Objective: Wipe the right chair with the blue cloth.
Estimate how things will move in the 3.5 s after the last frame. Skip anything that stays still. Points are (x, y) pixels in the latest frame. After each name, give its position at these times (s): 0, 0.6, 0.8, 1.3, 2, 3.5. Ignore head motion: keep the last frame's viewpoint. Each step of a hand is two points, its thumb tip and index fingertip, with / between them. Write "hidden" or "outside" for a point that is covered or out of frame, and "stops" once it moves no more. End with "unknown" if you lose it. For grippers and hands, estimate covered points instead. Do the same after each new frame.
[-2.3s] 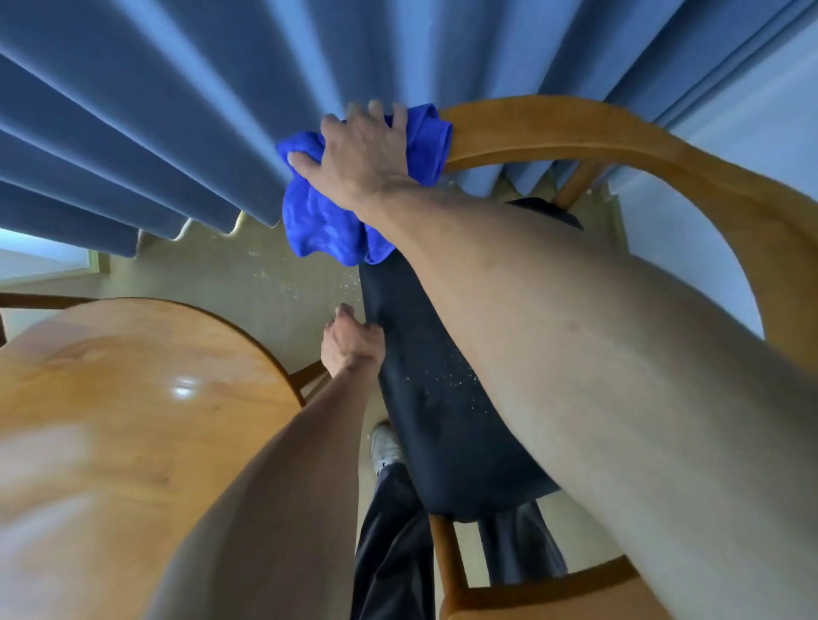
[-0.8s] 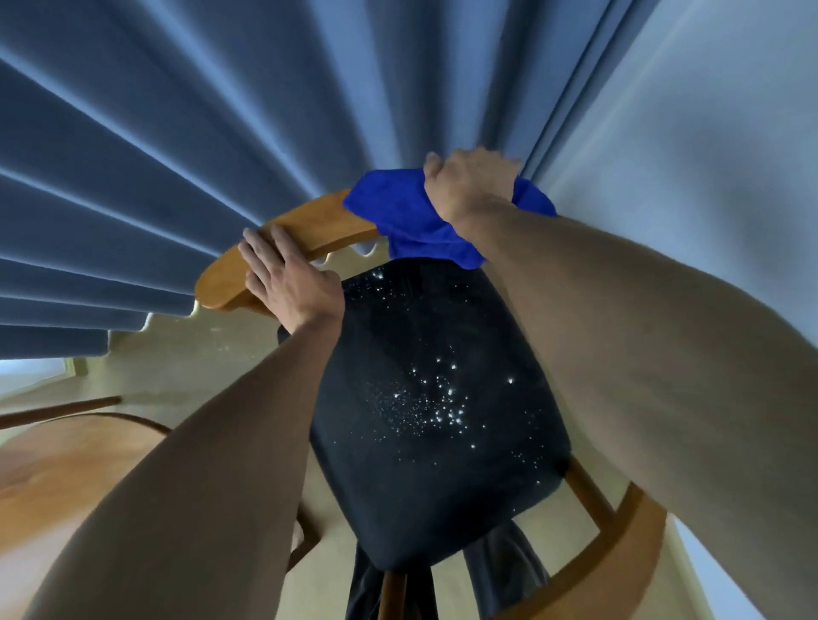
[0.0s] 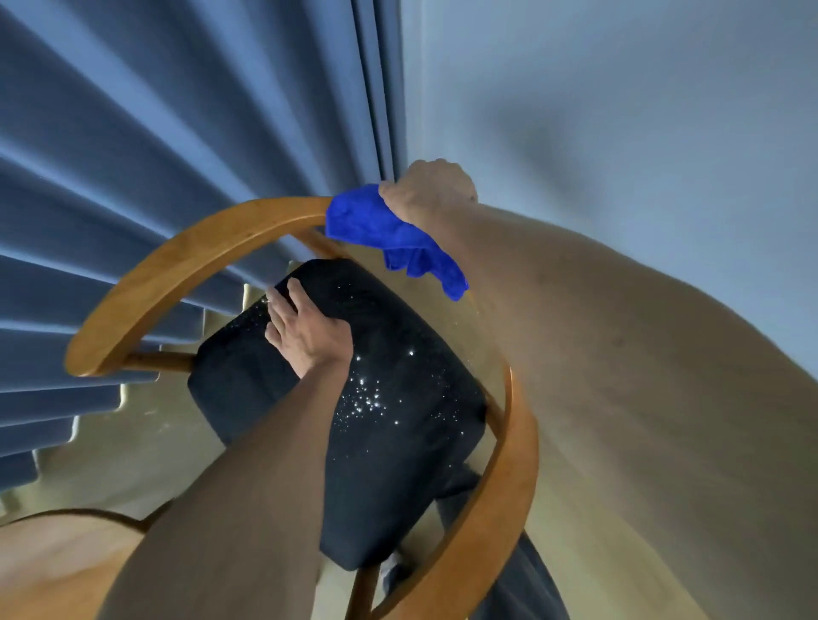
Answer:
blue cloth: (394, 233) (492, 337) (502, 379) (500, 473) (428, 608) (474, 542)
left hand: (320, 328)/(289, 284) (372, 422)/(354, 372) (385, 464)/(374, 416) (345, 542)/(334, 503) outside (455, 517)/(453, 512)
right hand: (395, 186)/(414, 198) (518, 314)/(528, 335) (533, 367)/(536, 383) (538, 477)/(537, 473) outside/(460, 617) (560, 546)/(541, 524)

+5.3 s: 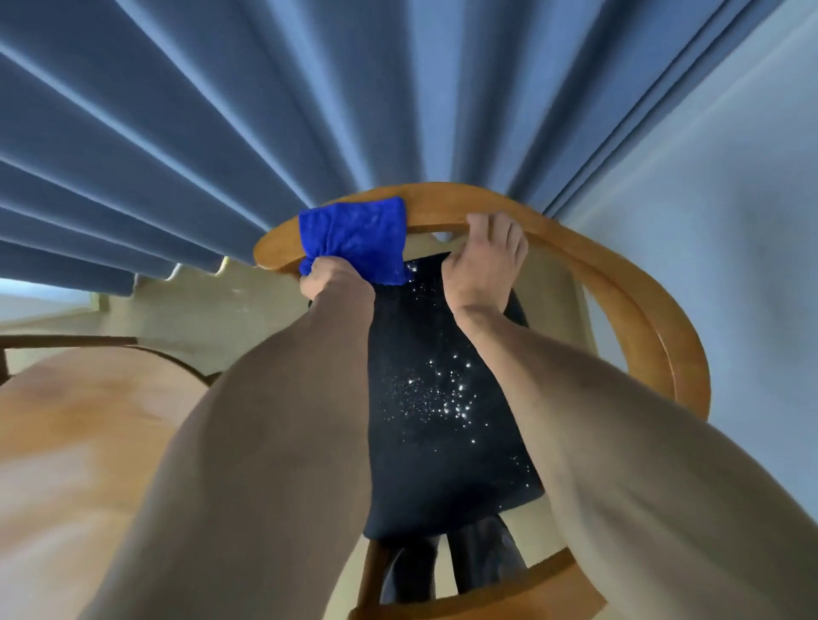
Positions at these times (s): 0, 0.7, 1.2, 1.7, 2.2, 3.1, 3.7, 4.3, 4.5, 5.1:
blue cloth: (355, 239) (334, 344) (347, 332) (367, 281) (443, 254) (437, 279) (502, 307) (423, 316) (345, 340) (385, 359)
left hand: (345, 269)/(321, 277) (300, 329)/(313, 333) (311, 384)/(311, 371) (319, 337)/(315, 335) (324, 337)/(317, 333) (349, 351)/(329, 332) (371, 360)/(361, 341) (314, 432)/(289, 410) (309, 450)/(283, 420) (346, 422)/(324, 391)
right hand: (468, 259)/(472, 228) (352, 342)/(349, 315) (324, 373)/(343, 317) (361, 301)/(365, 268) (419, 251)/(440, 242) (431, 304)/(436, 272) (499, 317)/(517, 301) (408, 338)/(425, 317) (338, 374)/(345, 348) (404, 398)/(394, 366)

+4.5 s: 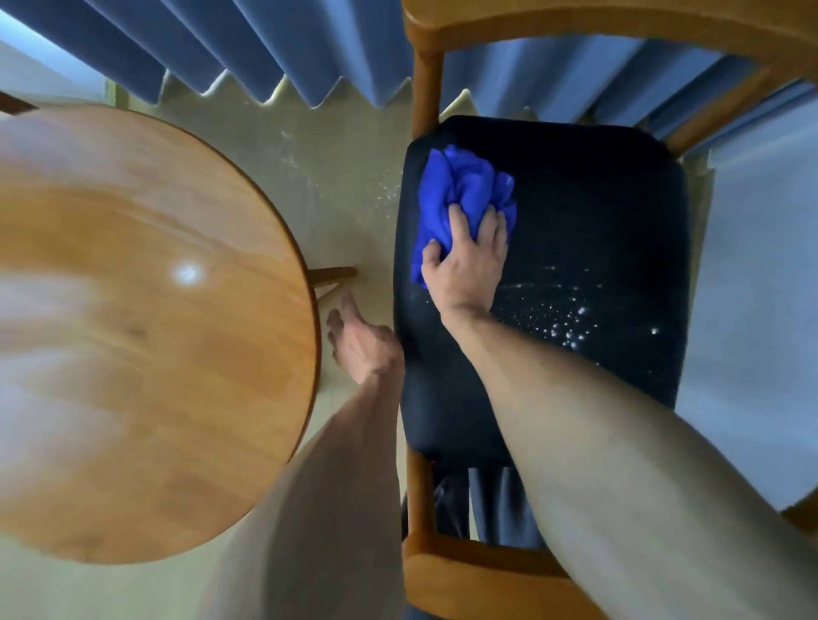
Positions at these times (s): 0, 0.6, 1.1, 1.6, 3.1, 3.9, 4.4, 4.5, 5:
blue cloth: (460, 205) (504, 246) (704, 332) (687, 350) (663, 305) (537, 343) (482, 338) (519, 332) (668, 346)
left hand: (371, 336)/(345, 290) (432, 314)/(411, 267) (521, 362)/(509, 312) (456, 363)/(431, 323) (526, 327)/(522, 274) (378, 380)/(357, 360) (375, 392)/(355, 354) (401, 383)/(383, 341) (437, 377)/(417, 335)
right hand: (438, 249)/(454, 217) (512, 304)/(513, 259) (694, 350)/(716, 335) (688, 357)/(709, 353) (633, 327)/(666, 292) (503, 369)/(519, 339) (474, 364)/(473, 331) (509, 354)/(512, 319) (646, 363)/(670, 331)

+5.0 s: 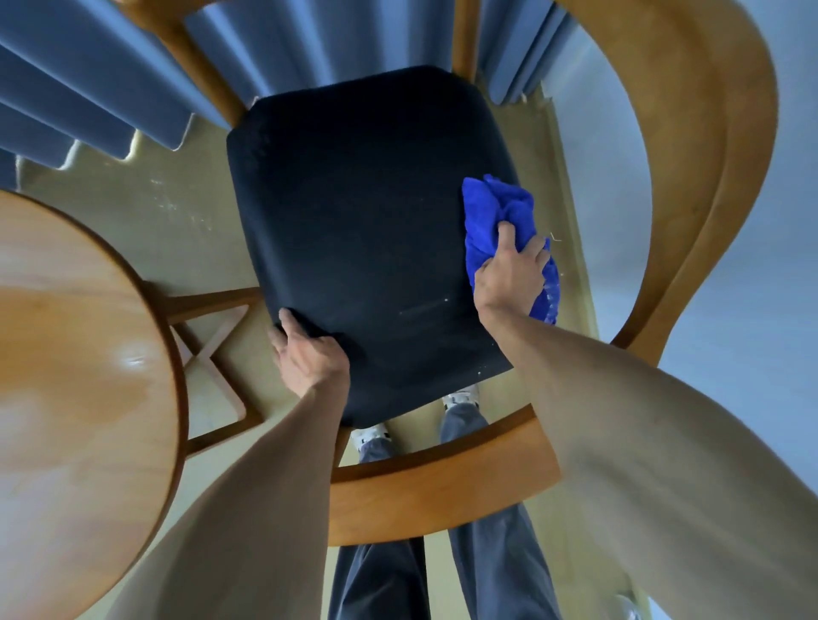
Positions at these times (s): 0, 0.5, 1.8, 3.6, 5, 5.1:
blue cloth: (507, 243) (448, 221) (374, 307) (500, 289) (325, 171) (304, 197)
left hand: (310, 340)/(281, 309) (293, 348)/(274, 321) (276, 350)/(247, 316) (319, 307)/(312, 289) (266, 403)/(273, 411) (255, 408)/(262, 412)
right hand: (495, 265)/(505, 229) (412, 233)/(417, 209) (348, 339)/(354, 310) (490, 269)/(534, 268) (292, 200)/(286, 178) (272, 218)/(263, 197)

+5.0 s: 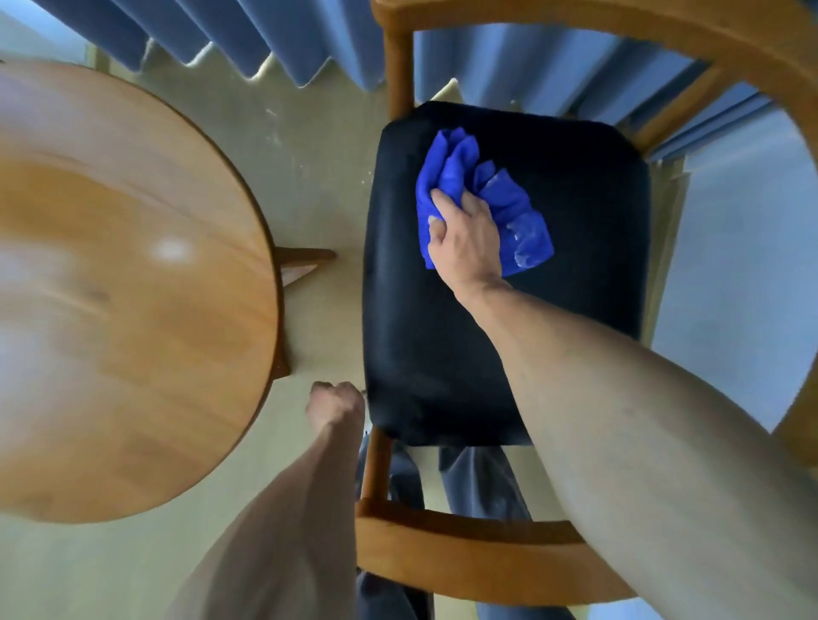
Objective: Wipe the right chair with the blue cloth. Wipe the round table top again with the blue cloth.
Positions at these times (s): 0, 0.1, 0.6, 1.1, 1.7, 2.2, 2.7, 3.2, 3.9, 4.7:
blue cloth: (481, 205) (454, 224) (428, 273) (401, 402) (408, 404) (414, 334) (66, 317) outside outside outside
left hand: (336, 393)/(338, 399) (325, 393)/(326, 396) (456, 309)/(429, 255) (414, 421)/(383, 383) (374, 373)/(370, 392) (413, 304)/(394, 321) outside/(65, 266) outside outside outside
right hand: (439, 221)/(439, 195) (417, 234)/(412, 208) (550, 305)/(561, 295) (525, 325)/(522, 324) (442, 354)/(450, 364) (452, 312)/(441, 314) (71, 204)/(111, 234) outside outside outside

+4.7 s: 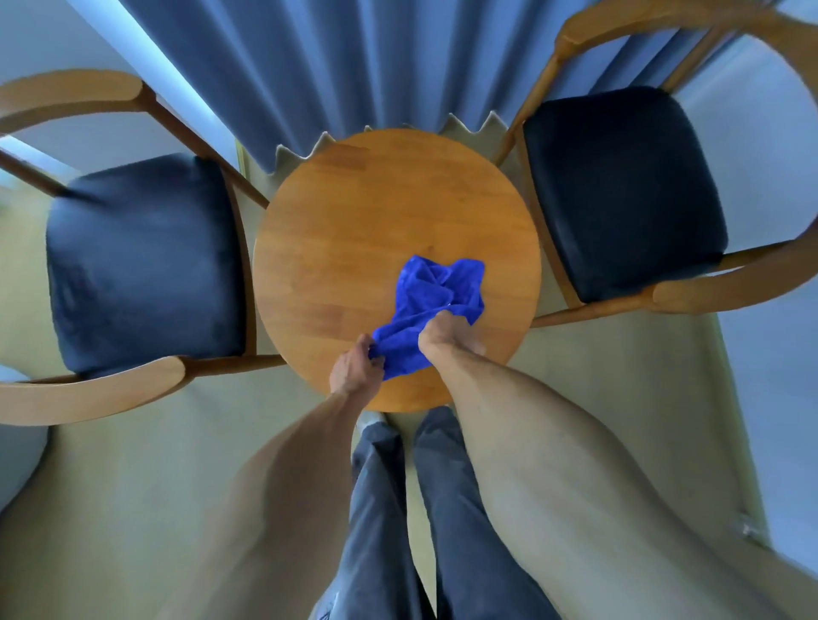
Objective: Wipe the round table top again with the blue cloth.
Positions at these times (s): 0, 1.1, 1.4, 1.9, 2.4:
blue cloth: (428, 311) (384, 309) (379, 302) (386, 287) (417, 283)
left hand: (374, 358)/(375, 351) (318, 310)/(317, 318) (311, 285)/(309, 283) (358, 293)/(346, 299) (383, 318)/(376, 317)
right hand: (434, 330)/(438, 328) (443, 310)/(438, 303) (428, 261)/(420, 254) (431, 275)/(424, 275) (425, 279)/(445, 272)

